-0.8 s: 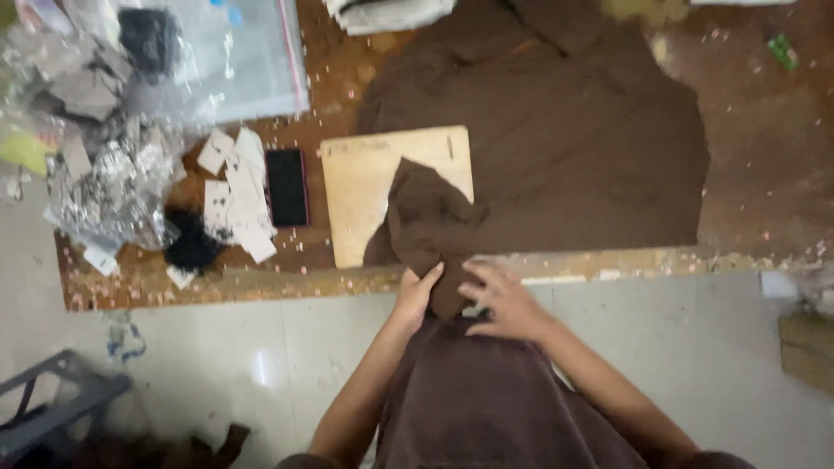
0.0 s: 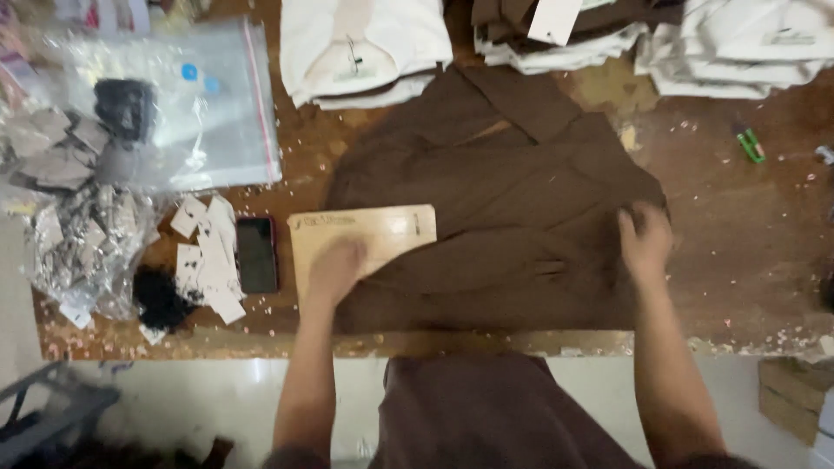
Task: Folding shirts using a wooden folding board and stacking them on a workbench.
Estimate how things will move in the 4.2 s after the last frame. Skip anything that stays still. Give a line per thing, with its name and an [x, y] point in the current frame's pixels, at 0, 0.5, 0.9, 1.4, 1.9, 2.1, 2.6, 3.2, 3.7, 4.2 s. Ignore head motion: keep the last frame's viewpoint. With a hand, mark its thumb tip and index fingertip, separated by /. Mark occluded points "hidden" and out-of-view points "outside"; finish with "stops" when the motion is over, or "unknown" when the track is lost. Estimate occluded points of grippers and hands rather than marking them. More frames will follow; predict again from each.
brown collared shirt: [502, 215] [499, 210] [479, 266] [465, 286] [443, 325] [457, 300] [480, 292] [483, 281] [460, 278] [457, 288]
left hand: [364, 247]/[362, 245] [371, 183]/[358, 178] [360, 276]/[355, 265] [358, 281]/[352, 270] [341, 309]/[364, 300] [351, 321]/[348, 297] [451, 322]/[442, 296] [652, 354]/[640, 313] [586, 323]/[569, 314] [563, 337]/[543, 332]
right hand: [622, 207]/[633, 203] [610, 154]/[614, 148] [582, 272]/[588, 258] [487, 226]/[482, 220] [406, 258]/[391, 250] [375, 251]/[380, 223] [431, 247]/[438, 216] [647, 243]/[656, 208] [591, 229]/[590, 217] [606, 272]/[584, 265]

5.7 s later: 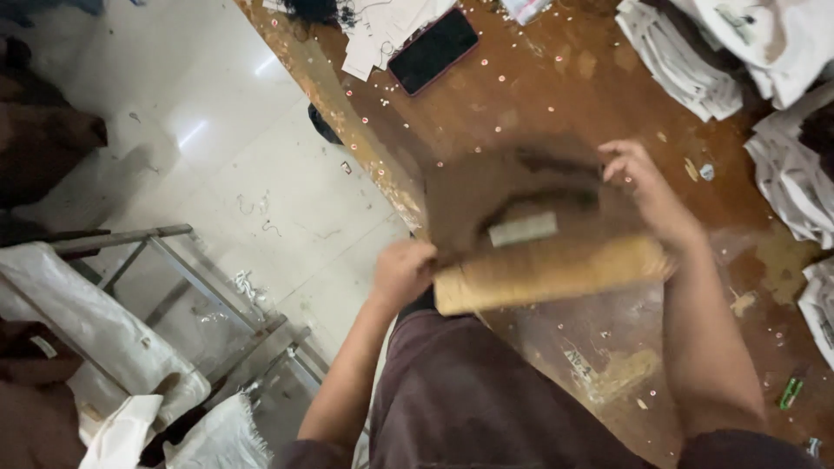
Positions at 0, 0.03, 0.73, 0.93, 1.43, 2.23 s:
brown collared shirt: [515, 195] [526, 205] [529, 231] [539, 238] [535, 223] [486, 111]
wooden folding board: [547, 271] [552, 292] [565, 300] [590, 322] [701, 341] [647, 245]
left hand: [434, 256]/[432, 256] [441, 268]/[444, 267] [486, 305]/[474, 289] [492, 306]/[472, 293] [479, 268]/[470, 263] [368, 58]/[341, 36]
right hand: [610, 193]/[603, 180] [614, 199]/[606, 192] [550, 298]/[551, 304] [600, 346]/[601, 350] [641, 297]/[676, 296] [443, 141]/[465, 111]

